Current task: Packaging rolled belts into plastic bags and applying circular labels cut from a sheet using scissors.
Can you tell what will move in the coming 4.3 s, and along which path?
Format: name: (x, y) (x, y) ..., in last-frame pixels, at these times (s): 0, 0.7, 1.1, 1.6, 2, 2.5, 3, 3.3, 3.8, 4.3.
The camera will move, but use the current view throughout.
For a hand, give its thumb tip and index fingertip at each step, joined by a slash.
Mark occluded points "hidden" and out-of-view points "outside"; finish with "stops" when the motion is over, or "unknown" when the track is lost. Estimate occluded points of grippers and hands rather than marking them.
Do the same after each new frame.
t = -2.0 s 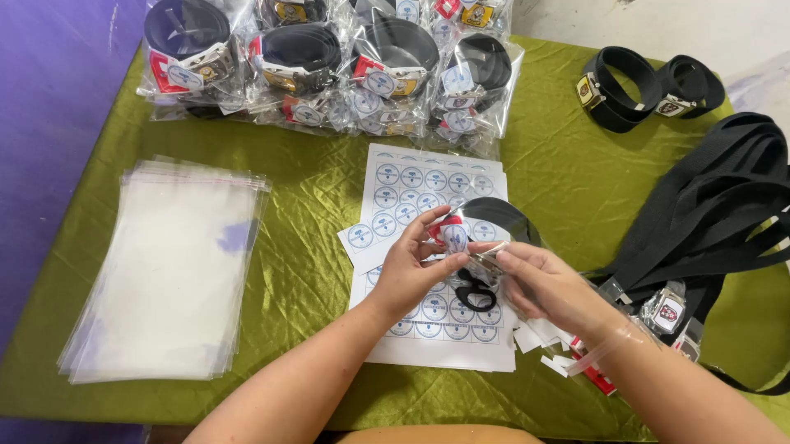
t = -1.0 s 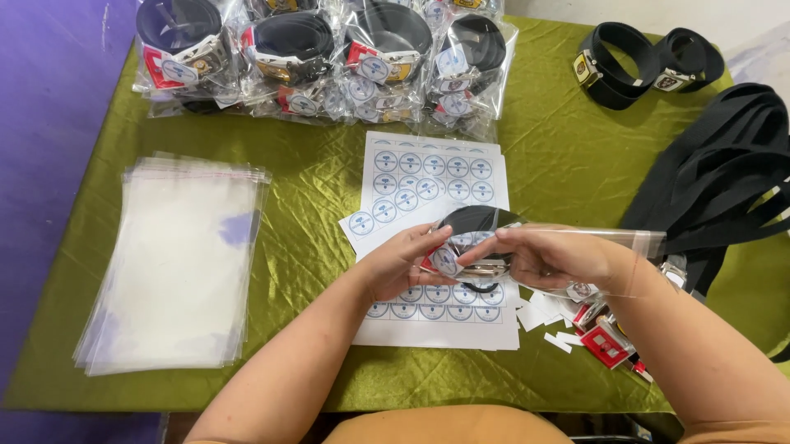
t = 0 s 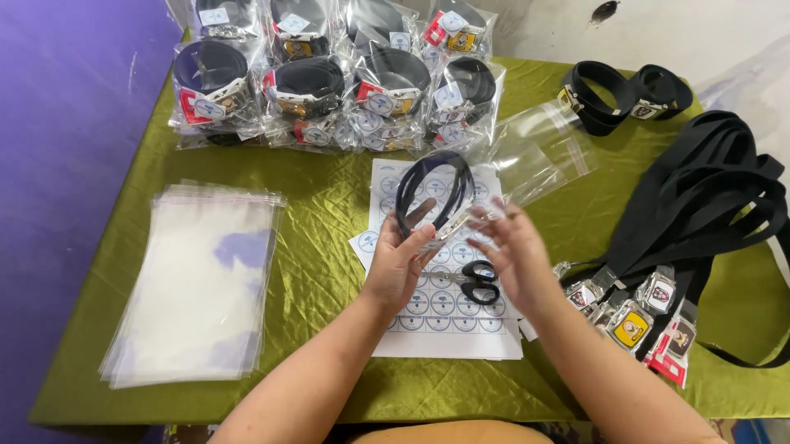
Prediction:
rolled black belt in clear plastic bag: (437, 201) (444, 223) (443, 224) (454, 217) (458, 215) (456, 222) (454, 225) (455, 231) (452, 229) (455, 213)
left hand: (432, 226)/(418, 202) (420, 212)/(416, 191) (403, 200)/(405, 190) (428, 198)/(418, 186) (416, 188)/(417, 190) (423, 188)/(423, 195) (414, 189)/(403, 210) (412, 200)/(403, 221) (448, 239)/(427, 192) (366, 178)/(430, 190)
right hand: (501, 215)/(492, 200) (474, 250)/(476, 199) (493, 215)/(491, 208) (502, 204)/(506, 194) (524, 199)/(527, 186) (528, 197)/(523, 194) (524, 203)/(535, 181) (519, 220)/(505, 209) (491, 257)/(501, 225) (496, 220)/(499, 224)

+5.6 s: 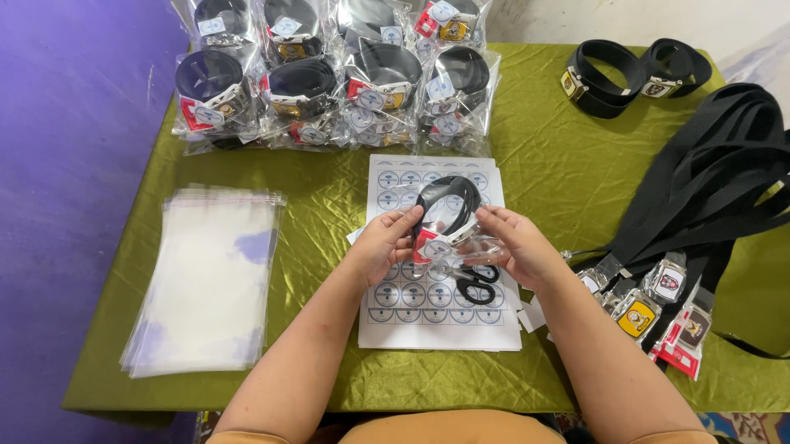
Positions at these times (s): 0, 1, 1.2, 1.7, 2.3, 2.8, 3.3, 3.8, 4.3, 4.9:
rolled black belt in clear plastic bag: (447, 220) (455, 211) (477, 191) (566, 97) (531, 119) (546, 57) (523, 63) (522, 63) (522, 61) (524, 53)
left hand: (423, 206)/(424, 218) (428, 216)/(426, 202) (420, 206)/(416, 193) (423, 216)/(417, 198) (420, 216)/(417, 198) (423, 217)/(421, 199) (425, 220)/(425, 204) stops
right hand: (480, 211)/(468, 215) (476, 213)/(471, 205) (498, 197)/(495, 189) (581, 96)/(583, 108) (546, 112)/(552, 122) (556, 54)/(589, 51) (540, 57)/(554, 55) (537, 66)/(557, 60) (538, 55)/(558, 77) (538, 57)/(543, 59)

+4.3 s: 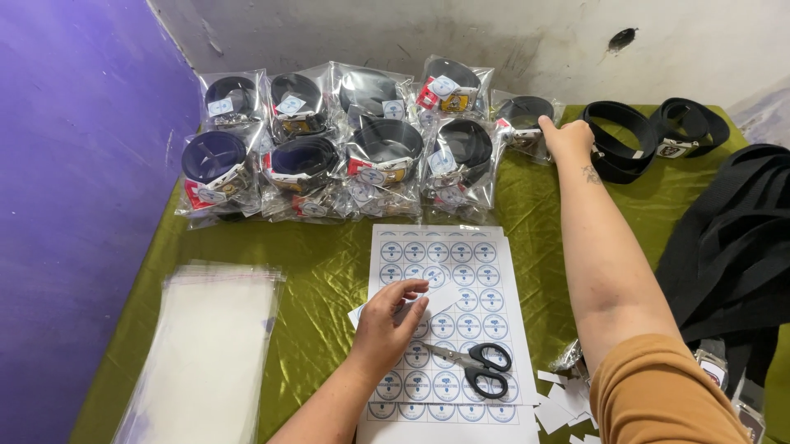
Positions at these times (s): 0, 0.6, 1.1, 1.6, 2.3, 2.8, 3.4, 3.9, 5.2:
rolled black belt in clear plastic bag: (526, 123) (528, 116) (549, 107) (486, 233) (447, 285) (486, 227) (548, 100) (520, 124) (524, 165)
left hand: (424, 302)/(427, 286) (425, 302)/(428, 287) (426, 302)/(429, 286) (411, 302)/(418, 258) (412, 289)/(421, 268) (407, 285)/(431, 291) (403, 286)/(425, 291) (406, 288)/(426, 292) (391, 280)/(390, 271)
right hand: (542, 117)/(564, 140) (541, 120)/(547, 121) (567, 106)/(571, 109) (517, 226)/(512, 214) (476, 287)/(463, 276) (522, 239)/(510, 239) (556, 101)/(571, 120) (529, 121)/(531, 131) outside

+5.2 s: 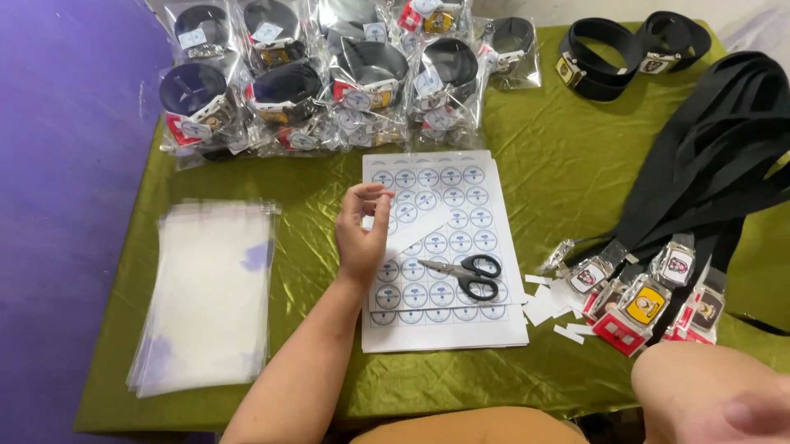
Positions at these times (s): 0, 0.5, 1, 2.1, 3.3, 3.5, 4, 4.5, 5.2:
black webbing belt with metal buckle: hidden hidden hidden (481, 217) (472, 229) (451, 234) (483, 216) (469, 236) (433, 230)
left hand: (385, 199)/(383, 191) (383, 198)/(381, 190) (386, 198)/(384, 189) (466, 253)/(456, 213) (450, 244)/(430, 213) (406, 229)/(421, 216) (438, 258)/(399, 210) (470, 257)/(461, 248) (440, 236)/(436, 219)

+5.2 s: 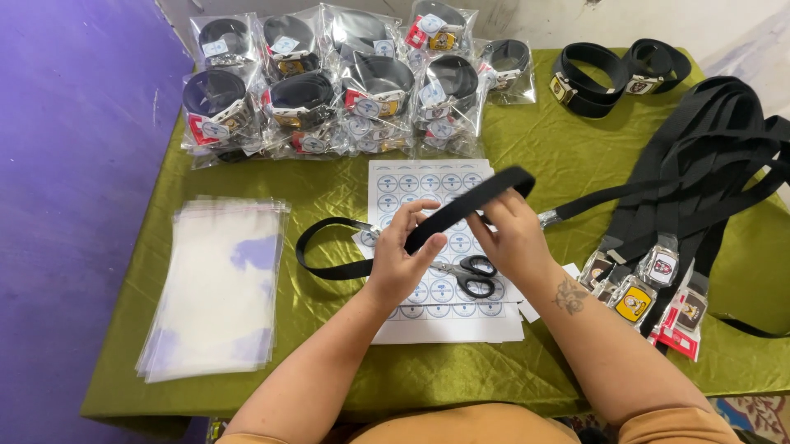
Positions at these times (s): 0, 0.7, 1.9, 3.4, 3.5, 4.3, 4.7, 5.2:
black webbing belt with metal buckle: (432, 226) (441, 226) (452, 222) (450, 228) (450, 229) (446, 210) (423, 224) (435, 227)
left hand: (438, 229)/(435, 214) (424, 228)/(429, 233) (447, 236)/(444, 224) (420, 219)/(435, 231) (418, 218)/(434, 230) (410, 211)/(423, 198) (392, 211)/(407, 197) (424, 221)/(421, 192)
right hand: (467, 212)/(474, 215) (463, 212)/(469, 211) (487, 194)/(492, 174) (466, 215)/(465, 200) (464, 220)/(465, 202) (497, 196)/(477, 205) (462, 236)/(457, 238) (457, 228)/(457, 223)

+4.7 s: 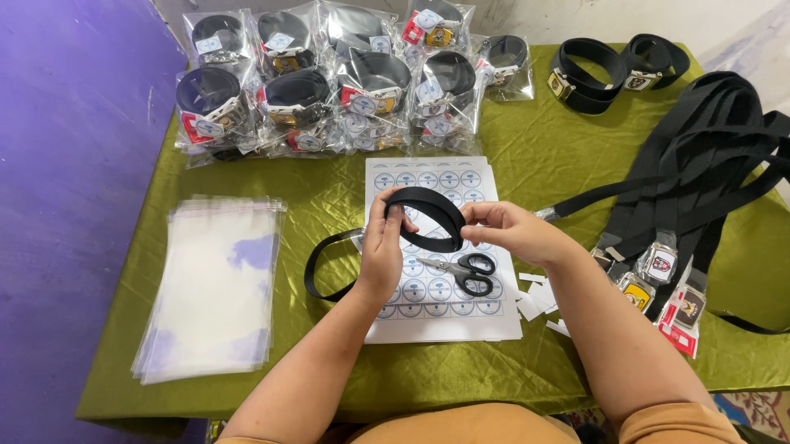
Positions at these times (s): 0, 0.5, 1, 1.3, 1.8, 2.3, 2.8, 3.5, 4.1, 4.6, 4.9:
black webbing belt with metal buckle: (421, 221) (433, 223) (445, 202) (443, 206) (447, 207) (436, 198) (458, 197) (446, 200) (455, 178) (444, 203) (444, 211)
left hand: (390, 208)/(405, 194) (422, 217)/(419, 189) (441, 232)/(421, 185) (443, 233)/(416, 181) (449, 242)/(429, 185) (435, 225)/(419, 182) (432, 226)/(435, 187) (448, 232)/(439, 197) (399, 212)/(409, 203) (407, 208)/(419, 194) (396, 205)/(419, 209)
right hand: (461, 233)/(455, 234) (456, 225)/(456, 220) (470, 198)/(460, 192) (456, 211)/(443, 201) (459, 208)/(454, 201) (468, 209)/(462, 203) (464, 209)/(465, 205) (461, 214)/(459, 208) (481, 196)/(474, 192) (484, 196)/(463, 185) (479, 189)/(454, 187)

